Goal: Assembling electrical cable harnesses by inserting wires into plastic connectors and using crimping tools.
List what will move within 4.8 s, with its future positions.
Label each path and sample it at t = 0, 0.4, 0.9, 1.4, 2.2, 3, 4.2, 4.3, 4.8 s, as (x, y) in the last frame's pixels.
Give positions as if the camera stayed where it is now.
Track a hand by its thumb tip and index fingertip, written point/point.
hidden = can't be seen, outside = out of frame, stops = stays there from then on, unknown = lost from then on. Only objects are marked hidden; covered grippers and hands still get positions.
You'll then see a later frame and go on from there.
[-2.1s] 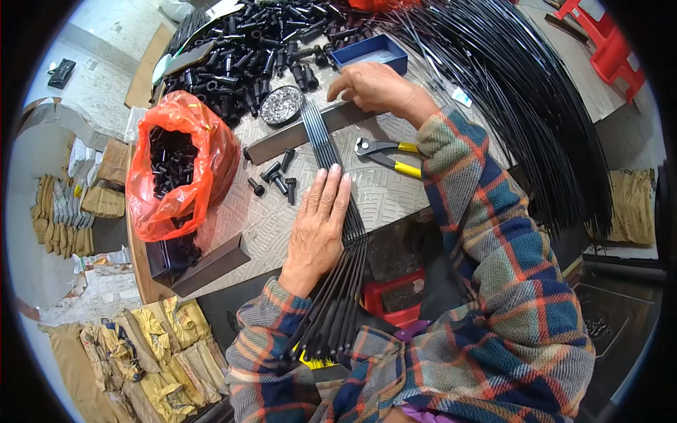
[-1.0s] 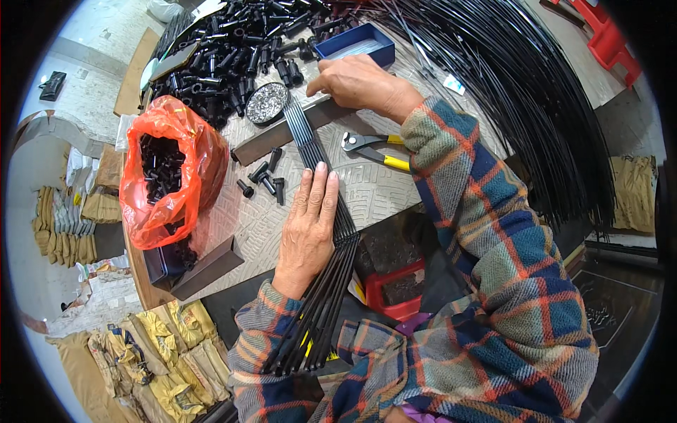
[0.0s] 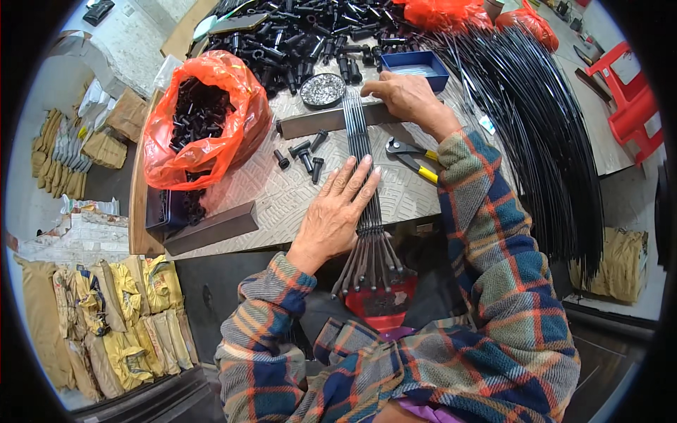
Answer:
bundle of black metal ribs: (369, 211) (370, 213) (369, 214) (368, 214) (369, 215) (370, 234) stops
left hand: (356, 216)/(378, 171) (355, 218)/(378, 172) (355, 217)/(377, 168) (365, 221)/(371, 162) (384, 226)/(376, 166) (390, 248)/(375, 184) stops
right hand: (382, 94)/(369, 93) (373, 93)/(365, 90) (387, 96)/(374, 87) (382, 94)/(375, 91) (390, 52)/(386, 47) (408, 66)/(403, 63) (375, 99)/(368, 98) (373, 98)/(365, 99) (365, 96)/(361, 91)

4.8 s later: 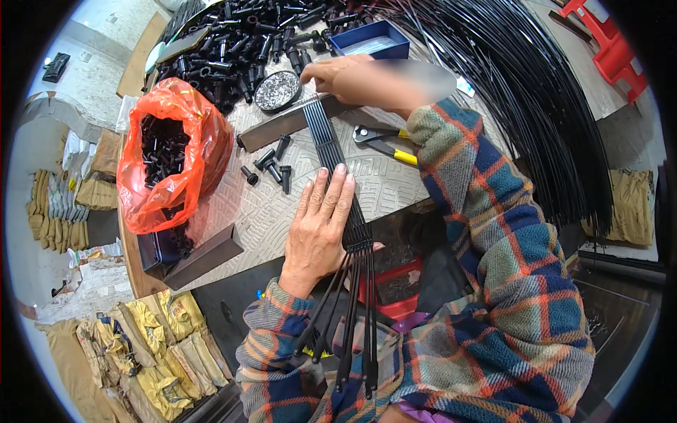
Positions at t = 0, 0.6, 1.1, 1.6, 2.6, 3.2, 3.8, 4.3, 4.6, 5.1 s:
bundle of black metal ribs: (357, 233) (356, 215) (350, 208) (353, 283) (351, 296) (348, 248) (399, 295) (451, 336) (468, 353) (374, 279)
thin silver wire: (307, 103) (301, 94) hidden hidden hidden hidden hidden hidden hidden (355, 247)
thin silver wire: hidden hidden (354, 56) (370, 255) (383, 295) (419, 376) (433, 406) (393, 328) (374, 289) (351, 242)
left hand: (379, 243)/(350, 179) (360, 218)/(348, 172) (369, 222)/(348, 168) (358, 260)/(364, 206) (384, 276)/(391, 230) (379, 249)/(365, 183) (401, 232)/(390, 201) (426, 267)/(427, 252) (370, 312)/(350, 314) (382, 322)/(380, 316)
right hand: (322, 86)/(317, 82) (372, 44)/(369, 41) (378, 33)/(364, 33) (432, 231)/(392, 257) (425, 286)/(428, 288) (382, 340)/(377, 347) (462, 395)/(451, 405) (562, 420)/outside (581, 391)/(587, 377) (403, 318)/(395, 313)

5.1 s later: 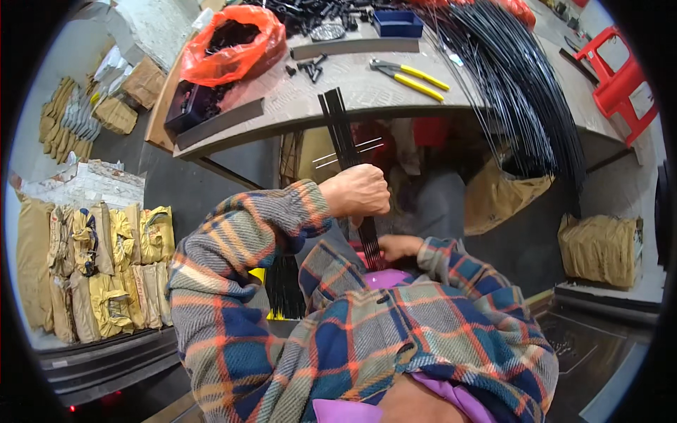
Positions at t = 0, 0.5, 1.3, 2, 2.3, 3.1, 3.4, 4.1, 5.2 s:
bundle of black metal ribs: (358, 190) (363, 193) (355, 204) (357, 215) (373, 243) stops
black plastic notched connector: hidden hidden (349, 17) (344, 57) (375, 132) (374, 155) (370, 161) (347, 161) (332, 171)
black plastic tubular connector: hidden hidden hidden (361, 51) (394, 118) (392, 133) (390, 135) (409, 174) (376, 190)
thin silver wire: (349, 154) (354, 160) (341, 158) (347, 154) (370, 161) (392, 174) (390, 173) (357, 170) (353, 178)
thin silver wire: (347, 149) (353, 154) (342, 151) (347, 148) (370, 154) (394, 168) (393, 166) (362, 163) (357, 173)
left hand: (356, 216)/(356, 204) (357, 175)/(360, 170) (353, 158)/(360, 163) (342, 157)/(355, 163) (353, 163)/(367, 169) (378, 182)/(370, 172) (378, 182)/(368, 173) (354, 177)/(348, 166) (332, 186)/(330, 170)
right hand: (374, 257)/(366, 251) (363, 231)/(356, 222) (354, 18)/(358, 15) (345, 64)/(340, 54) (378, 127)/(369, 119) (373, 142)/(367, 141) (371, 146)/(363, 145) (385, 164)/(377, 160) (351, 192)/(348, 180)

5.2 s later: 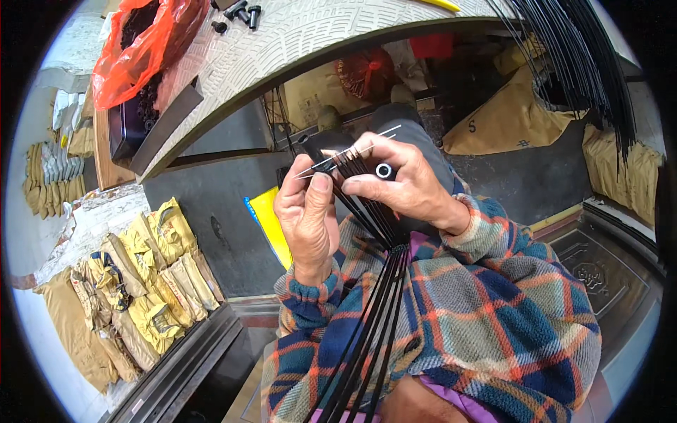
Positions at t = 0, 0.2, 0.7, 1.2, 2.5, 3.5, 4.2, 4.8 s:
bundle of black metal ribs: (398, 249) (399, 248) (395, 247) (387, 256) (391, 255) (388, 258) (384, 259) (392, 252)
black plastic notched connector: (315, 155) (317, 156) (331, 137) (346, 132) (338, 134) (337, 132) (322, 147) (295, 166)
black plastic tubular connector: (385, 171) (391, 170) (421, 139) (320, 93) (320, 93) (317, 95) (302, 114) (265, 139)
thin silver wire: (347, 159) (349, 157) (358, 137) (369, 133) (363, 133) (355, 134) (352, 141) (329, 153)
thin silver wire: (351, 149) (353, 145) (362, 127) (371, 127) (363, 126) (355, 127) (350, 130) (323, 143)
left hand: (320, 180)/(312, 152) (320, 181)/(310, 152) (333, 158)/(329, 136) (344, 158)/(339, 136) (343, 157)/(334, 132) (343, 152)/(331, 128) (324, 165)/(320, 142) (287, 185)/(297, 157)
right hand: (349, 184)/(342, 164) (348, 184)/(343, 171) (414, 101)/(389, 103) (326, 112)/(298, 84) (315, 124)/(307, 94) (334, 113)/(296, 76) (337, 157)/(323, 50) (321, 179)/(317, 176)

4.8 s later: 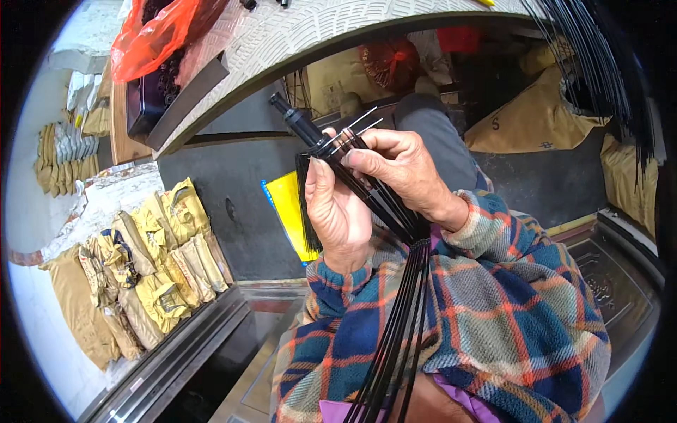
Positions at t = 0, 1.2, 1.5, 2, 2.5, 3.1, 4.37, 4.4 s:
bundle of black metal ribs: (417, 241) (417, 240) (419, 239) (309, 174) (292, 203) (301, 204) stops
black plastic notched connector: (322, 146) (315, 159) (324, 155) (314, 135) (265, 166) (270, 175) (270, 186) (270, 187)
black plastic tubular connector: (292, 116) (282, 124) (293, 120) (275, 85) (227, 154) (229, 162) (236, 178) (236, 179)
thin silver wire: (358, 135) (356, 143) (351, 136) (371, 118) (292, 165) (292, 153) (296, 176) (296, 176)
thin silver wire: (352, 125) (351, 135) (345, 126) (370, 109) (273, 154) (282, 150) (286, 173) (286, 174)
left hand: (312, 165)/(324, 137) (307, 174)/(315, 136) (319, 168)/(325, 132) (345, 203)/(287, 123) (267, 182)/(257, 166) (275, 185)/(266, 166) (264, 197)/(274, 170) (264, 199)/(274, 172)
right hand: (349, 161)/(343, 159) (345, 179)/(341, 164) (353, 170)/(339, 164) (340, 162)/(353, 148) (302, 183)/(301, 166) (292, 184)/(293, 174) (306, 195)/(302, 180) (306, 195)/(303, 181)

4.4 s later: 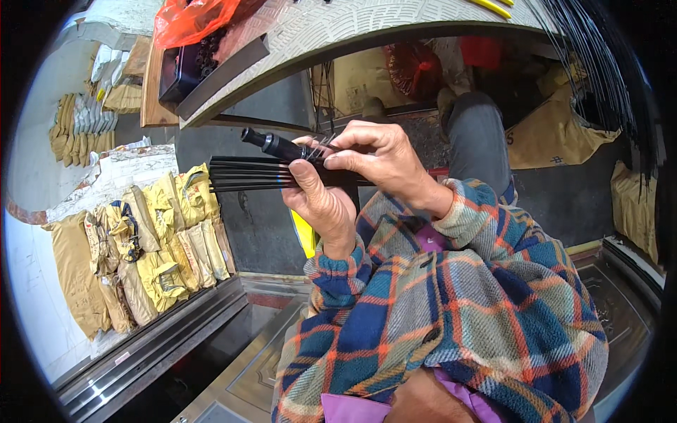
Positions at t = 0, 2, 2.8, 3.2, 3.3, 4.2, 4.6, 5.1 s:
bundle of black metal ribs: (323, 174) (351, 144) (366, 172) (360, 179) (361, 183) (345, 218) (357, 212) (342, 194)
yellow-handled cutting pliers: (487, 5) outside (431, 135) (433, 159) (440, 155) (445, 190) (449, 185) (427, 169)
black plastic notched connector: (299, 153) (370, 136) (381, 164) (372, 169) (375, 172) (377, 202) (384, 197) (364, 185)
black plastic tubular connector: (268, 142) (361, 115) (384, 145) (374, 151) (377, 154) (362, 199) (374, 191) (354, 170)
thin silver wire: (324, 148) (390, 128) (402, 167) (395, 172) (397, 174) hidden hidden hidden
thin silver wire: (315, 145) (384, 123) hidden hidden hidden hidden hidden hidden
left hand: (293, 162)/(303, 142) (393, 130)/(379, 119) (400, 163)/(393, 150) (395, 170)/(387, 159) (398, 173)/(389, 158) (415, 237)/(407, 173) (421, 250)/(419, 175) (401, 203)/(383, 150)
right hand: (331, 167)/(329, 155) outside (466, 102)/(426, 84) (460, 121)/(445, 118) (467, 136)/(453, 128) (492, 208)/(464, 162) (491, 209)/(470, 174) (455, 178)/(444, 157)

